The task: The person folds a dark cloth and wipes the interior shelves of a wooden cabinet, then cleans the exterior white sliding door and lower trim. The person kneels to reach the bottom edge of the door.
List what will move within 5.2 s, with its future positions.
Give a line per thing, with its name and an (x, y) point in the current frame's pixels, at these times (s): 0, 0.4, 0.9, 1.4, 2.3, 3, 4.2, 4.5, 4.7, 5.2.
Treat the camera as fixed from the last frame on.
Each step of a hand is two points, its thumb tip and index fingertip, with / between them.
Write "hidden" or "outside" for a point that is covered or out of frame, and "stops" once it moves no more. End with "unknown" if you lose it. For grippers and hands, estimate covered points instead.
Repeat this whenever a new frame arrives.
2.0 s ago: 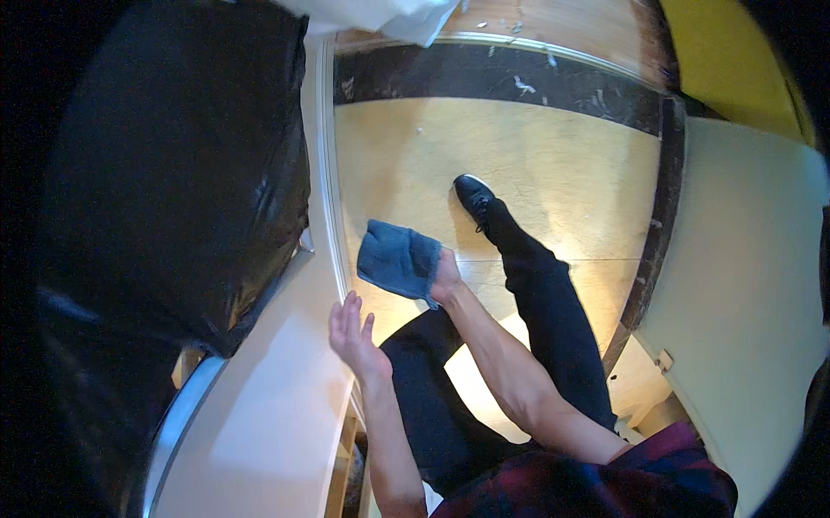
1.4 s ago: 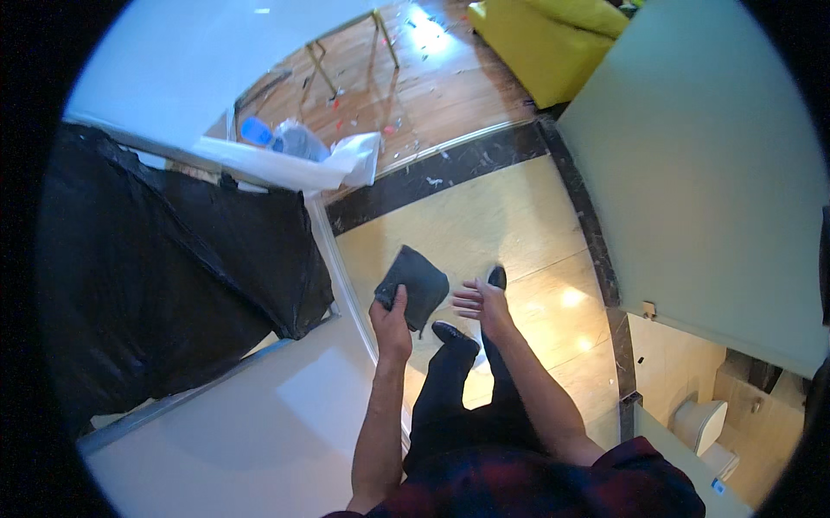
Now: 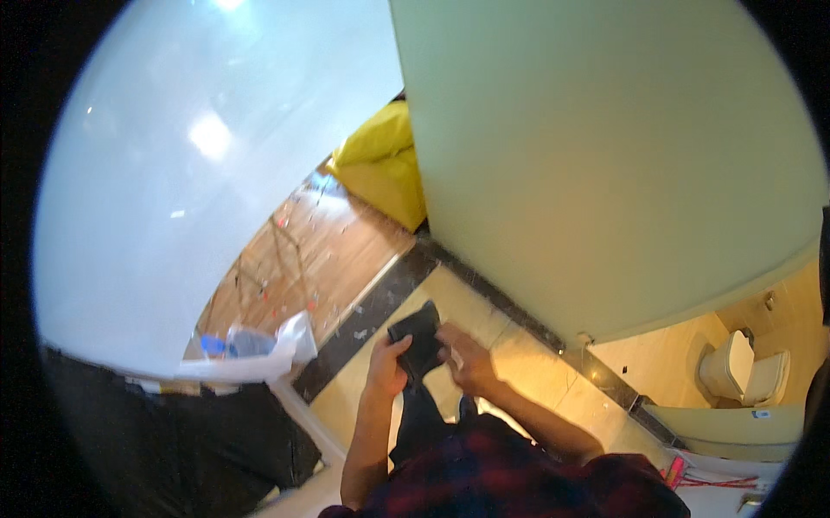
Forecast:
dark blue-gray cloth: (418, 339) (393, 308) (400, 272) (443, 226) (468, 211) (575, 9) outside outside outside outside
left hand: (411, 335)/(416, 323) (382, 300)/(389, 300) (408, 301)/(415, 286) (448, 257)/(456, 244) (440, 203)/(447, 197) (473, 28)/(473, 22) (480, 27)/(479, 17) (486, 12)/(486, 5) (496, 0)/outside outside
right hand: (444, 351)/(443, 331) (426, 317)/(422, 324) (435, 269)/(409, 270) (470, 226)/(454, 228) (493, 206)/(481, 205) (519, 14)/outside outside outside outside outside

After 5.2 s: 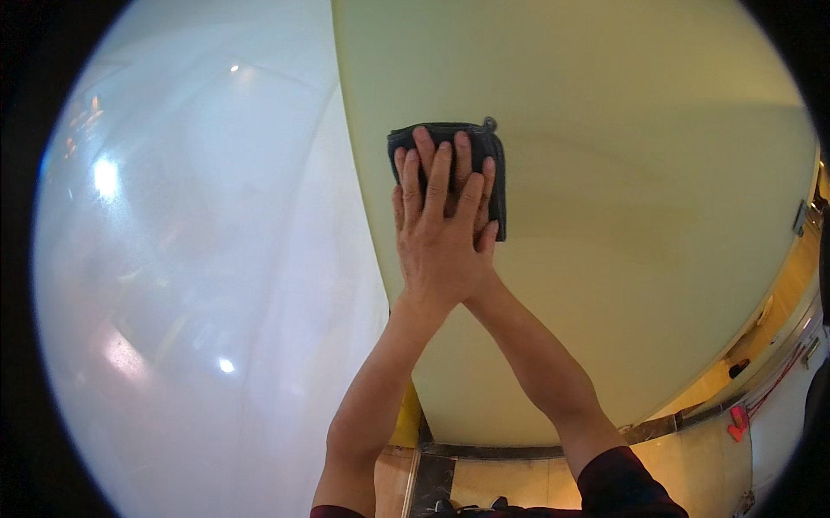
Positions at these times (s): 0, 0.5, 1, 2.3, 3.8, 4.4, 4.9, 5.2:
dark blue-gray cloth: (447, 177) (404, 219) (415, 276) (501, 220) (624, 282) (520, 166) (613, 209) (674, 193)
left hand: (486, 226)/(478, 175) (441, 252)/(419, 213) (442, 311)/(426, 285) (519, 276)/(529, 250) (502, 251)/(501, 232) (494, 249)/(486, 225) (487, 250)/(488, 233) (576, 256)/(581, 239)
right hand: (407, 192)/(409, 144) (375, 242)/(362, 202) (397, 295)/(377, 266) (462, 248)/(469, 210) (604, 278)/(628, 253) (478, 198)/(466, 158) (569, 214)/(591, 176) (639, 189)/(661, 155)

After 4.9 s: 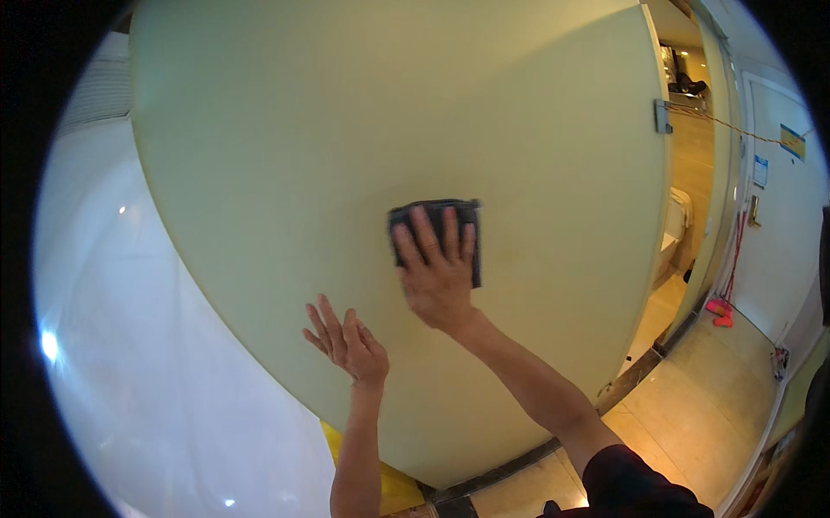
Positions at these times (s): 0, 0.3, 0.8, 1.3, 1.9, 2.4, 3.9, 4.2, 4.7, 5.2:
dark blue-gray cloth: (436, 241) (490, 194) (511, 179) (529, 199) (560, 231) (571, 266) (460, 356) (563, 294) (520, 307) (558, 258)
left hand: (353, 323)/(348, 309) (425, 294)/(423, 278) (450, 275)/(445, 262) (457, 273)/(445, 258) (456, 273)/(446, 257) (453, 273)/(444, 258) (459, 393)/(451, 381) (507, 382)/(506, 367) (528, 351)/(522, 338) (576, 281)/(569, 266)
right hand: (401, 264)/(401, 225) (455, 210)/(461, 170) (480, 202)/(480, 164) (502, 227)/(500, 194) (531, 241)/(540, 211) (549, 279)/(550, 256) (458, 376)/(436, 368) (549, 299)/(564, 277) (499, 326)/(502, 300) (576, 272)/(568, 260)

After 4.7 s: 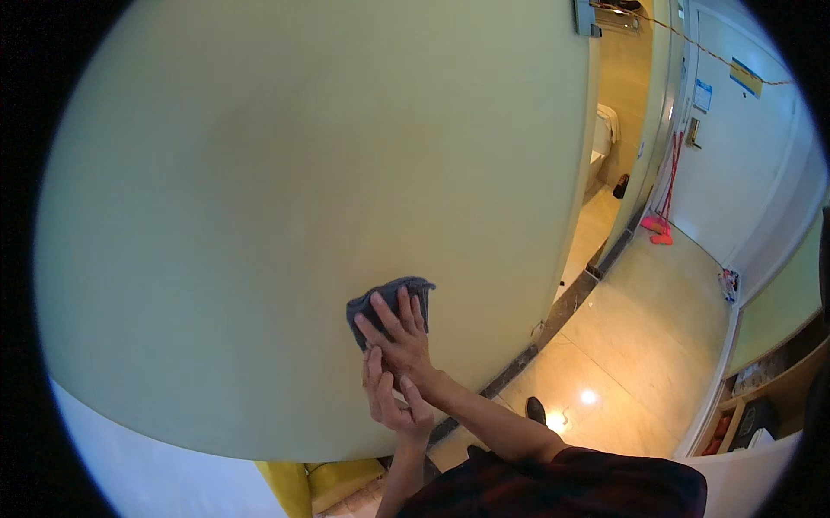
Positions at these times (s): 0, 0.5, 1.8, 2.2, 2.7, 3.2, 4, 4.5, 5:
dark blue-gray cloth: (389, 312) (427, 246) (367, 151) (497, 87) (548, 77) (557, 72) (549, 224) (503, 179) (509, 142)
left hand: (404, 377)/(393, 362) (457, 278)/(447, 254) (407, 142)/(381, 113) (521, 99)/(518, 68) (567, 88)/(565, 69) (575, 88)/(577, 67) (559, 227)/(562, 215) (525, 171)/(508, 160) (531, 154)/(529, 134)
right hand: (368, 339)/(360, 313) (457, 262)/(443, 246) (434, 291)/(467, 209) (533, 202)/(561, 148) (574, 168)/(580, 137) (583, 171)/(578, 141) (549, 258)/(538, 267) (524, 231)/(515, 232) (526, 216)/(509, 223)

